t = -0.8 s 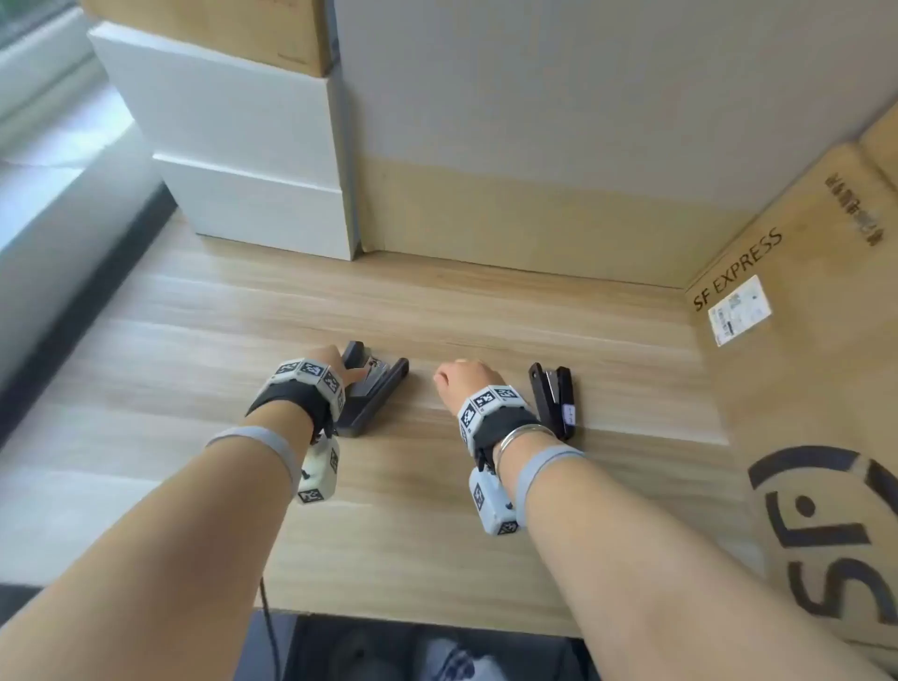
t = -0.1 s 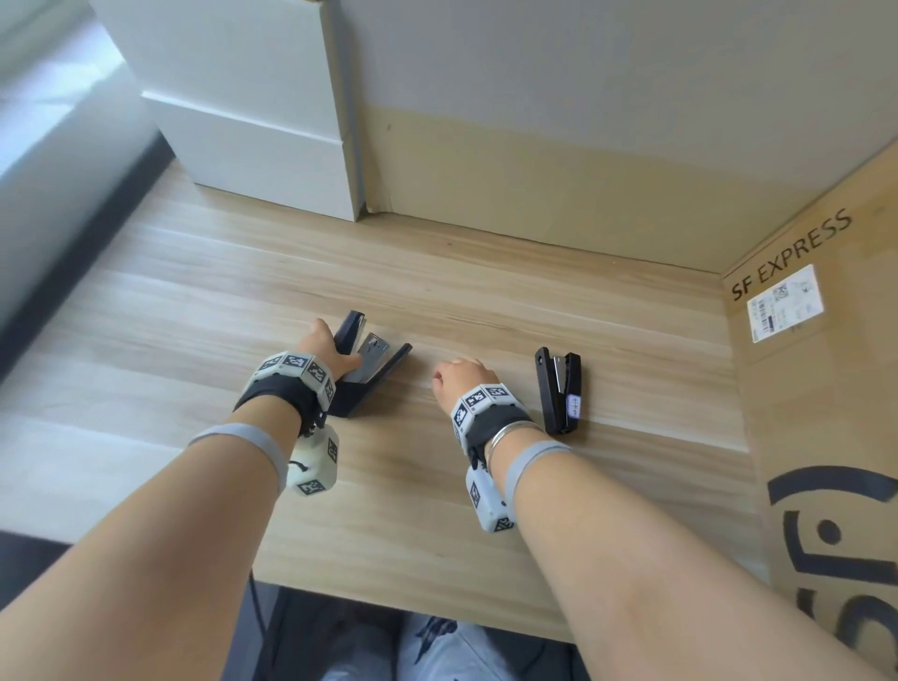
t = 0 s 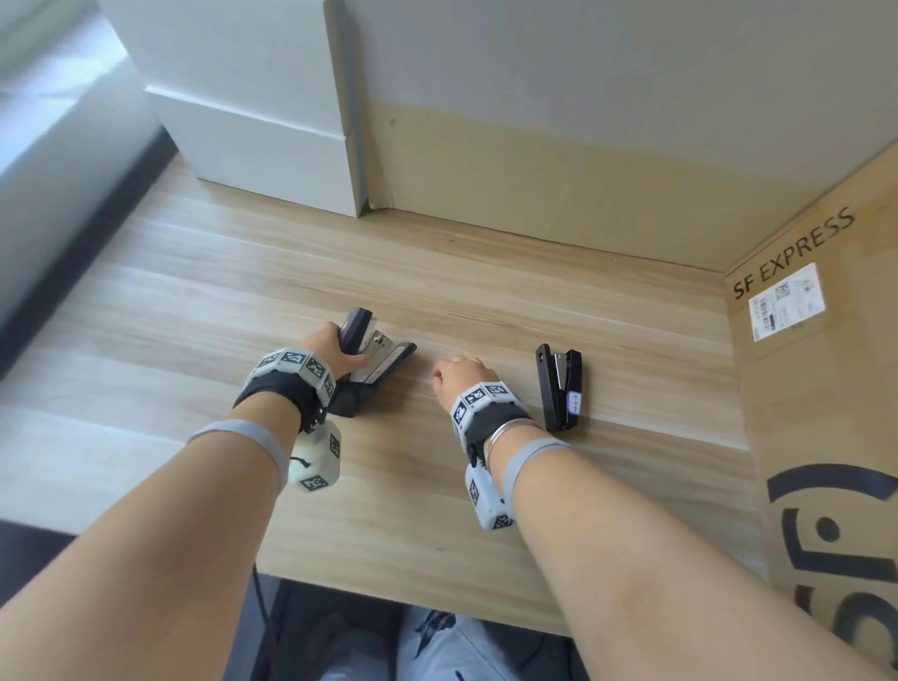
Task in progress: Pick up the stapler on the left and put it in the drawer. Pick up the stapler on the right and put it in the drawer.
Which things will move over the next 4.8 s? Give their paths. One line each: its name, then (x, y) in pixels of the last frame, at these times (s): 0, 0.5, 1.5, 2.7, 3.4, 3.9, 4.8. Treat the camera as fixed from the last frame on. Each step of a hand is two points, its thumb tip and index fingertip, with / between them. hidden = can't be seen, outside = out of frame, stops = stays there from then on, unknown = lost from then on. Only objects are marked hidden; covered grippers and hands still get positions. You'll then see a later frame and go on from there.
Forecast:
large black stapler: (368, 362) (323, 387) (71, 658) (121, 600) hidden hidden hidden
small black stapler: (560, 388) (560, 388) (560, 388) (560, 388) (560, 388) (551, 364) (324, 404)
left hand: (365, 360)/(340, 346) (326, 392)/(305, 371) outside/(35, 672) (112, 616)/(86, 595) (247, 437)/(240, 423) (341, 369)/(342, 364) (175, 447)/(195, 439)
right hand: (440, 371)/(438, 373) (410, 395)/(407, 381) (244, 459)/(245, 413) (240, 461)/(245, 415) (387, 398)/(388, 369) (545, 373)/(573, 337) (308, 426)/(352, 382)

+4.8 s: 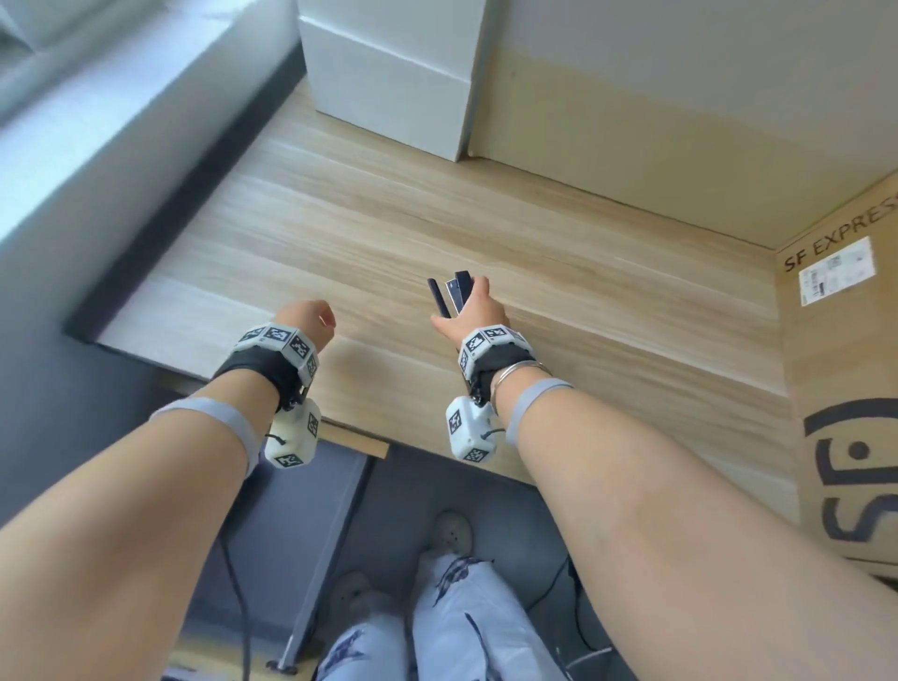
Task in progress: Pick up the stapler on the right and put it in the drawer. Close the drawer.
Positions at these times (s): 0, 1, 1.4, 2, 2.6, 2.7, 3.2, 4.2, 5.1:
small black stapler: (453, 298) (285, 479) (281, 487) (288, 493) (260, 515) (260, 515) (260, 515) hidden hidden
gray drawer with wooden front: (267, 555) (267, 555) (267, 555) (267, 555) (267, 555) (267, 555) (255, 533) (281, 465) (280, 427)
left hand: (320, 323)/(329, 323) (181, 507)/(195, 503) (184, 508)/(201, 502) (190, 516)/(207, 510) (126, 573)/(142, 568) (119, 595)/(122, 596) (141, 662)/(142, 651) (237, 484)/(228, 504) (277, 415)/(268, 428)
right hand: (436, 316)/(469, 288) (280, 504)/(307, 478) (265, 501)/(298, 489) (278, 498)/(313, 484) (258, 400)/(246, 407) (278, 369)/(269, 371) (353, 360)/(344, 325) (351, 363)/(341, 325) (346, 366)/(340, 326)

